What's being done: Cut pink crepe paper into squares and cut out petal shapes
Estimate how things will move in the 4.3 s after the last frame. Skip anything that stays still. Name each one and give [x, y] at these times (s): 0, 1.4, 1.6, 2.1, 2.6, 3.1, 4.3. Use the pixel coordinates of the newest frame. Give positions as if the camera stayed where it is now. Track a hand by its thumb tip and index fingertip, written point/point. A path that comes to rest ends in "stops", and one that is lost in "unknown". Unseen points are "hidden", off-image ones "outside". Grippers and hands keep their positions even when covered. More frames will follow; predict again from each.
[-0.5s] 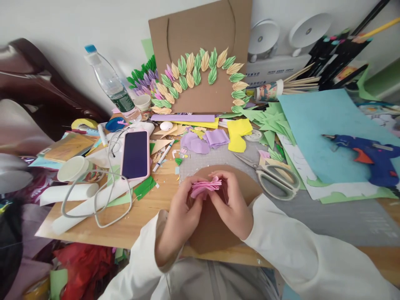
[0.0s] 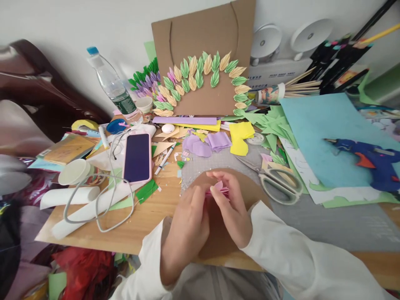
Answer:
stack of pink crepe paper squares: [216, 190] [212, 196] [210, 194] [207, 189] [204, 191] [203, 190] [208, 189]
right hand: [214, 187]/[215, 176] [212, 201]/[213, 191] [215, 193]/[218, 187] [220, 188]/[224, 179] [223, 190]/[220, 189] [221, 193]/[214, 191] [223, 195]/[223, 190]

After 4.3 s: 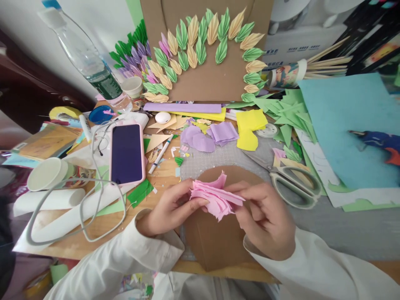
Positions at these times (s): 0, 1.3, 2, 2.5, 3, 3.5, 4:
stack of pink crepe paper squares: [214, 197] [204, 196] [207, 194] [195, 187] [206, 209] [207, 214] [203, 208]
left hand: [206, 201]/[210, 201] [204, 195]/[203, 182] [202, 191]/[195, 192] [195, 181]/[189, 185] [211, 209]/[196, 202] [209, 211]/[202, 209] [207, 196]/[204, 202]
right hand: [232, 206]/[235, 202] [225, 194]/[225, 205] [228, 195]/[227, 203] [257, 176]/[266, 182] [218, 196]/[227, 194] [216, 198]/[227, 199] [233, 187]/[231, 186]

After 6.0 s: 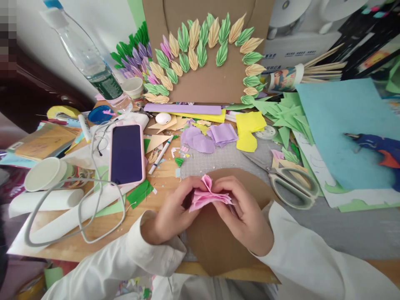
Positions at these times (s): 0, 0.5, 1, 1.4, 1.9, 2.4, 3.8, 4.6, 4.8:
left hand: [205, 200]/[209, 188] [222, 215]/[209, 173] [206, 193]/[206, 176] [221, 206]/[211, 180] [210, 200]/[209, 177] [208, 195]/[203, 193] [216, 207]/[231, 197] [214, 203]/[218, 185] [213, 203]/[217, 184]
right hand: [216, 198]/[214, 194] [213, 204]/[207, 193] [212, 204]/[207, 197] [215, 205]/[207, 200] [215, 201]/[209, 196] [219, 192]/[222, 187] [219, 198]/[215, 193] [217, 194]/[221, 190] [217, 194]/[221, 190]

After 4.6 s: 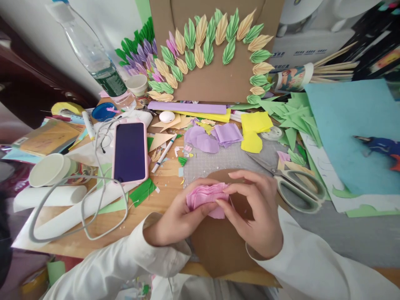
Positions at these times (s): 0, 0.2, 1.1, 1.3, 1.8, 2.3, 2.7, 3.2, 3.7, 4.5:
left hand: [218, 205]/[224, 186] [218, 204]/[222, 185] [219, 204]/[222, 184] [215, 201]/[225, 184] [205, 184]/[212, 184] [201, 192]/[211, 181] [204, 196]/[215, 181] [213, 203]/[223, 181] [213, 200]/[221, 181] [205, 189]/[218, 179]
right hand: [222, 196]/[226, 192] [222, 195]/[226, 191] [221, 202]/[220, 200] [224, 196]/[224, 195] [234, 193]/[232, 200] [226, 201]/[224, 203] [226, 198]/[226, 200] [227, 197]/[225, 199] [229, 195]/[228, 191] [229, 203]/[223, 205]

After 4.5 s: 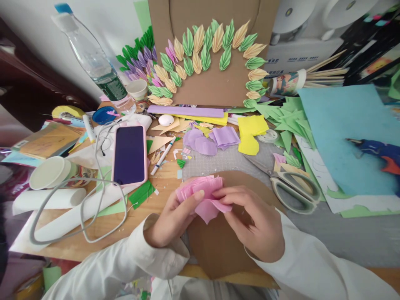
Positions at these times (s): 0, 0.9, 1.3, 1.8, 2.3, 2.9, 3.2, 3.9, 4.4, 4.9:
stack of pink crepe paper squares: [202, 195] [207, 200] [206, 202] [206, 201] [206, 201] [207, 205] [207, 210] [207, 209] [206, 195] [209, 204]
left hand: [203, 190]/[215, 181] [205, 202]/[219, 189] [214, 218]/[223, 189] [210, 205]/[223, 194] [215, 207]/[226, 193] [214, 211]/[226, 196] [212, 215]/[231, 204] [212, 214]/[229, 201] [202, 188]/[217, 180] [210, 204]/[225, 189]
right hand: [226, 204]/[220, 206] [225, 205]/[222, 205] [226, 203]/[223, 204] [226, 204]/[227, 198] [229, 204]/[224, 204] [229, 207]/[227, 211] [230, 207]/[236, 207] [229, 214]/[226, 216] [240, 206]/[241, 206] [224, 201]/[225, 203]

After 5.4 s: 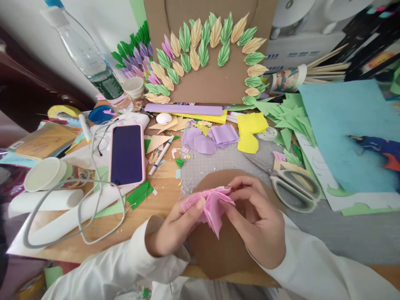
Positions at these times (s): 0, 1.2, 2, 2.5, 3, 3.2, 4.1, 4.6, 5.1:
left hand: [204, 204]/[225, 191] [206, 201]/[223, 187] [203, 201]/[227, 190] [221, 226]/[232, 189] [214, 212]/[232, 193] [213, 211]/[231, 190] [213, 214]/[233, 193] [212, 214]/[233, 193] [213, 211]/[232, 192]
right hand: [223, 200]/[225, 204] [230, 201]/[226, 200] [223, 206]/[221, 209] [223, 206]/[223, 210] [229, 206]/[232, 204] [229, 208]/[231, 210] [230, 212]/[230, 217] [231, 211]/[230, 215] [228, 213]/[226, 214]

